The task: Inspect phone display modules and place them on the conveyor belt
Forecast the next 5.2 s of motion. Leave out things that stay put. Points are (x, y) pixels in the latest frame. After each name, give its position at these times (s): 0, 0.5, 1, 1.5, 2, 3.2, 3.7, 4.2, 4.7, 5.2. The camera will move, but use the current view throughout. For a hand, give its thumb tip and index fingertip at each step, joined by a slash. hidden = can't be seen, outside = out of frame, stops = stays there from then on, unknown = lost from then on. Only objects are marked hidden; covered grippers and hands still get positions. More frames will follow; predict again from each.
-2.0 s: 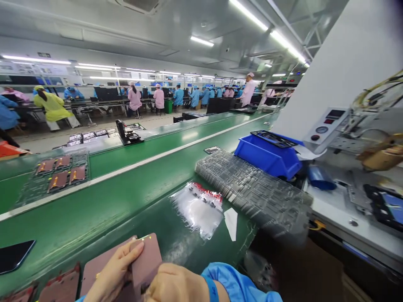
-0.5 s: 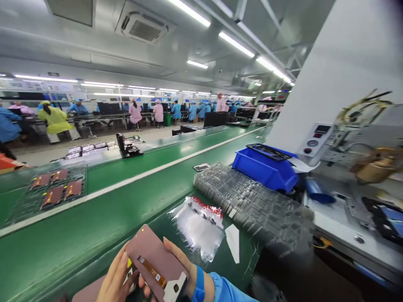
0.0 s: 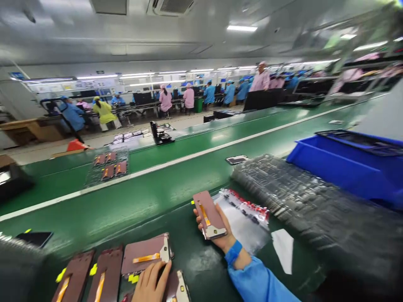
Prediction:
phone display module with copper back: (209, 216) (211, 218) (211, 218) (212, 220) (213, 221) (208, 211) (210, 208) (212, 206) (212, 235) (191, 272)
blue-edged phone housing: (237, 159) (237, 159) (237, 159) (237, 159) (237, 159) (237, 159) (214, 165) (211, 179) hidden outside
left hand: (168, 299)/(171, 266) (152, 282)/(150, 238) (160, 274)/(159, 240) outside/(167, 287) (118, 298)/(109, 275) (178, 190)/(176, 186) (197, 173)/(191, 165) unknown
right hand: (220, 203)/(197, 206) (214, 209)/(200, 208) (215, 208)/(200, 207) (215, 210)/(201, 208) (216, 211)/(203, 209) (213, 197)/(199, 203) unknown

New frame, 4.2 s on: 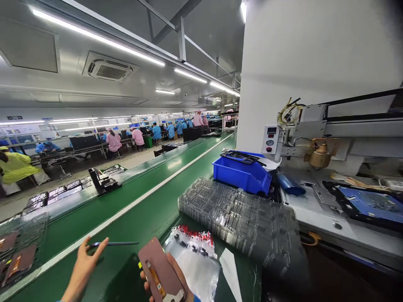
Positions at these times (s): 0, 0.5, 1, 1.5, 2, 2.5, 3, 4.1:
phone display module with copper back: (161, 272) outside outside outside outside outside outside outside
right hand: (168, 251)/(144, 271) outside/(143, 299) outside outside outside outside outside outside

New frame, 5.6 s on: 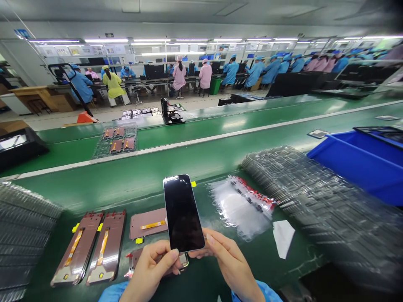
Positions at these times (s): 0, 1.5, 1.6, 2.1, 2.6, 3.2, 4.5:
phone display module with copper back: (183, 213) (156, 256) (156, 258) (164, 251) (137, 184) (84, 193) (84, 193)
blue-edged phone housing: (183, 213) (156, 256) (156, 258) (164, 251) (137, 184) (84, 193) (84, 193)
phone display module with copper back: (140, 260) (140, 260) (140, 260) (140, 260) (150, 274) (159, 231) (183, 259)
left hand: (180, 250)/(180, 269) (142, 221)/(181, 230) (143, 222)/(181, 229) (157, 209)/(160, 203) (125, 170)/(124, 170) (145, 217)/(144, 219) (186, 235)/(190, 231)
right hand: (207, 234)/(191, 230) (185, 268)/(182, 284) (184, 267)/(182, 284) (191, 246)/(185, 255) (170, 278)/(163, 260) (194, 245)/(182, 232) (197, 249)/(186, 248)

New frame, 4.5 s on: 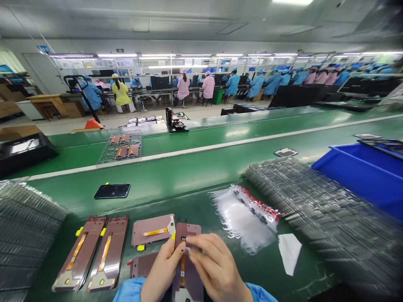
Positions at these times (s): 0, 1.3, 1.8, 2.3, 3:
phone display module with copper back: (187, 262) (186, 247) (190, 247) (183, 231) (184, 227)
left hand: (189, 242)/(193, 239) (186, 239)/(193, 247) (192, 242)/(186, 247) (176, 211)/(178, 212) (173, 207)/(176, 207)
right hand: (200, 256)/(189, 255) (188, 257)/(185, 260) (184, 266)/(186, 273) (318, 292)/(300, 287) (267, 202)/(270, 200)

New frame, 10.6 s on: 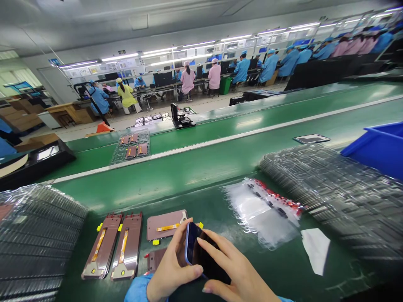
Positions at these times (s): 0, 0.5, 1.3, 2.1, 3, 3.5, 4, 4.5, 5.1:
phone display module with copper back: (208, 255) (208, 257) (207, 263) (197, 251) (207, 228) (205, 221) (206, 221) (208, 225) (199, 241)
blue-edged phone housing: (201, 258) (200, 258) (200, 264) (197, 251) (207, 228) (205, 221) (206, 221) (208, 225) (199, 241)
left hand: (200, 271)/(192, 222) (201, 278)/(191, 223) (197, 294)/(191, 228) (174, 218)/(180, 207) (198, 249)/(193, 258) (204, 259)/(197, 269) (202, 252)/(192, 267) (190, 244)/(196, 270) (180, 229)/(191, 223)
right hand: (204, 286)/(199, 241) (204, 285)/(199, 243) (207, 288)/(199, 250) (215, 250)/(202, 255) (225, 242)/(210, 238) (221, 250)/(210, 240) (226, 243)/(210, 242) (224, 242)/(213, 247) (218, 254)/(210, 268)

